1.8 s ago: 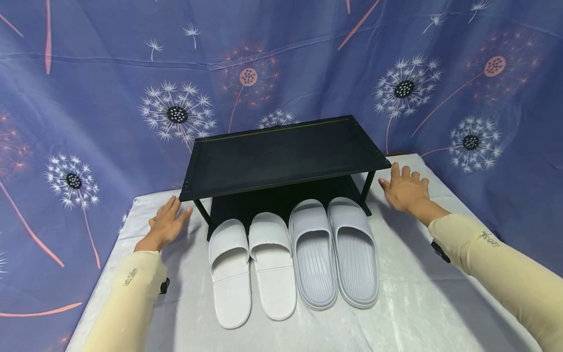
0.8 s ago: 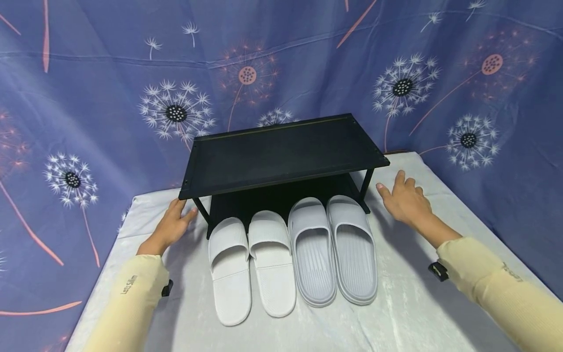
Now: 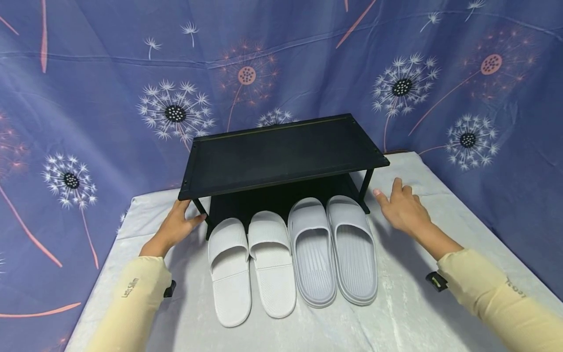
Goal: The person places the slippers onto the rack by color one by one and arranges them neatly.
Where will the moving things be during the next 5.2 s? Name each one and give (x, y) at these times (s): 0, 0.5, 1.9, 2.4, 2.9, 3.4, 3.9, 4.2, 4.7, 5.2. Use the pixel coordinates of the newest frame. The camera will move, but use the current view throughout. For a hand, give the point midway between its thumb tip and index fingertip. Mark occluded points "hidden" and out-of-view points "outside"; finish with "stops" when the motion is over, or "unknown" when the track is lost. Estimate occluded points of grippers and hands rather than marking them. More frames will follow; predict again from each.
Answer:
left hand: (203, 200) (204, 206) (206, 212) stops
right hand: (395, 184) (392, 188) (376, 209) (370, 221) (365, 235) (362, 247) (362, 262) (361, 267) (361, 269) (365, 265)

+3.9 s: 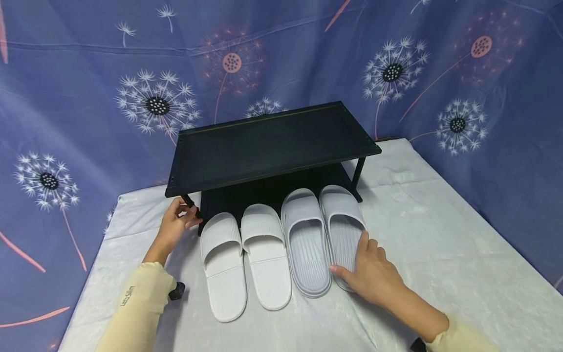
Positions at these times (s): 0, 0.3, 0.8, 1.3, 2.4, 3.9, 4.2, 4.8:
light gray slipper: (345, 238) (345, 238) (345, 238) (345, 238) (348, 232) (349, 223) stops
right hand: (355, 253) (354, 258) (354, 260) (358, 256) (366, 252) (368, 243) (371, 242) (377, 240)

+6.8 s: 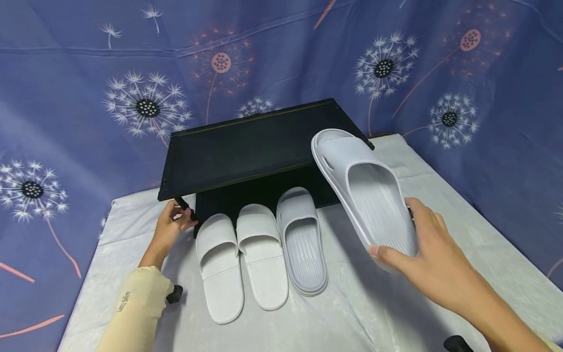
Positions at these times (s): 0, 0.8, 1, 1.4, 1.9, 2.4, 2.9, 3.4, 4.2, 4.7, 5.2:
light gray slipper: (365, 197) (347, 173) (342, 168) (335, 157) (330, 150) (325, 146) (319, 144) (313, 139) stops
right hand: (396, 221) (373, 192) (369, 185) (359, 174) (354, 164) (348, 160) (342, 158) (336, 154) (332, 149) (343, 155) (349, 174)

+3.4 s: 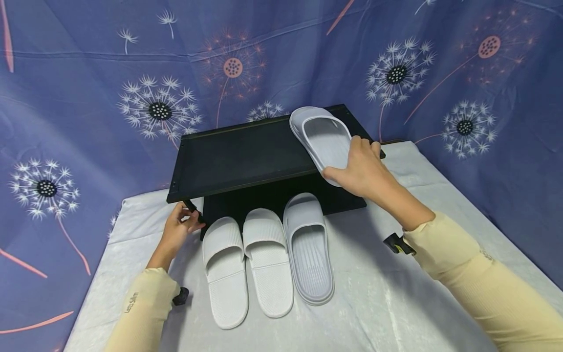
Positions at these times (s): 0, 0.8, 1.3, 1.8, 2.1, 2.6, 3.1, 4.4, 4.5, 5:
right hand: (345, 160) (341, 156) (353, 163) (359, 182) (360, 196) (359, 220) (349, 242) (330, 283) (328, 284) (323, 291)

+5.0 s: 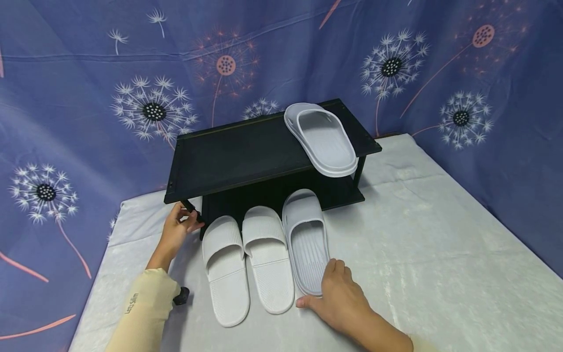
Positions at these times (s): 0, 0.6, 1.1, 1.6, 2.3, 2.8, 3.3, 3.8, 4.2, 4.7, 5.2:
light gray slipper: (308, 243) (308, 243) (308, 243) (307, 242) (310, 236) (313, 236) (317, 239) (318, 242) (316, 246) (316, 250) (316, 253)
right hand: (321, 285) (318, 290) (316, 291) (317, 282) (330, 272) (337, 266) (340, 270) (341, 273) (340, 279) (342, 285) (349, 285)

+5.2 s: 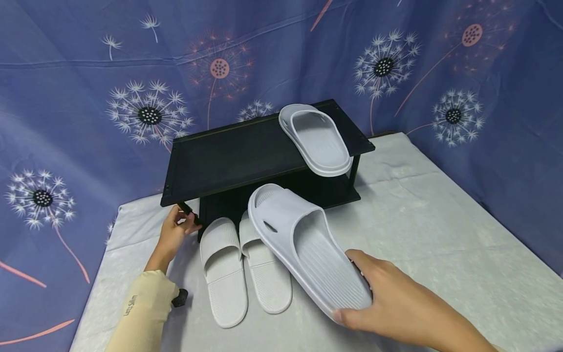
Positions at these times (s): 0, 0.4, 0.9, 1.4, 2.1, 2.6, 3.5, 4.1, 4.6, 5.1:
light gray slipper: (310, 251) (307, 244) (304, 219) (296, 190) (281, 167) (272, 156) (264, 148) (262, 146) stops
right hand: (343, 282) (339, 276) (333, 260) (322, 228) (304, 201) (295, 186) (285, 174) (280, 169) (277, 166) (274, 169)

